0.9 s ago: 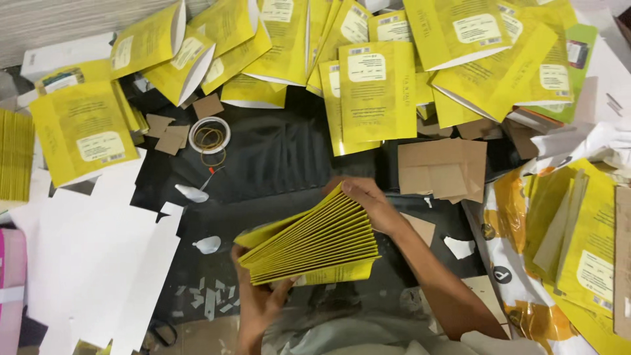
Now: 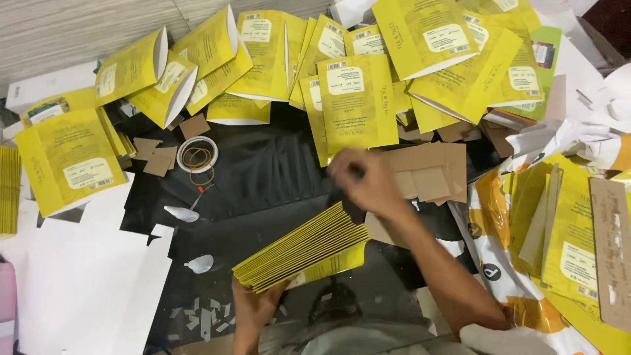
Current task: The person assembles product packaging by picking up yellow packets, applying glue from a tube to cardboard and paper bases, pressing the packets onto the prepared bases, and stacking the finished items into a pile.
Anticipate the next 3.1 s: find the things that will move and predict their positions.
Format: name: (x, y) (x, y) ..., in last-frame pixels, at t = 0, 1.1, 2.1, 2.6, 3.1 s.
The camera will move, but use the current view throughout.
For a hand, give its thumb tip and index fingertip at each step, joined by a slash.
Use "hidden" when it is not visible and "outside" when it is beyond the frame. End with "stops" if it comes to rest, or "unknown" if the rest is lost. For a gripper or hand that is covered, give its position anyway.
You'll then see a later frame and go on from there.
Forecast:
yellow packet with white label: (357, 103) (301, 151) (280, 167) (320, 204) (295, 230)
yellow packet with white label: (323, 122) (323, 122) (275, 118) (310, 195) (287, 228)
left hand: (289, 274)/(279, 256) (240, 271)/(257, 256) (285, 284)/(275, 272) (286, 284)/(279, 269) (279, 278)/(238, 231)
right hand: (338, 165)/(334, 174) (324, 144)/(330, 148) (305, 160)/(307, 152) (345, 208)/(335, 170) (326, 214)/(310, 207)

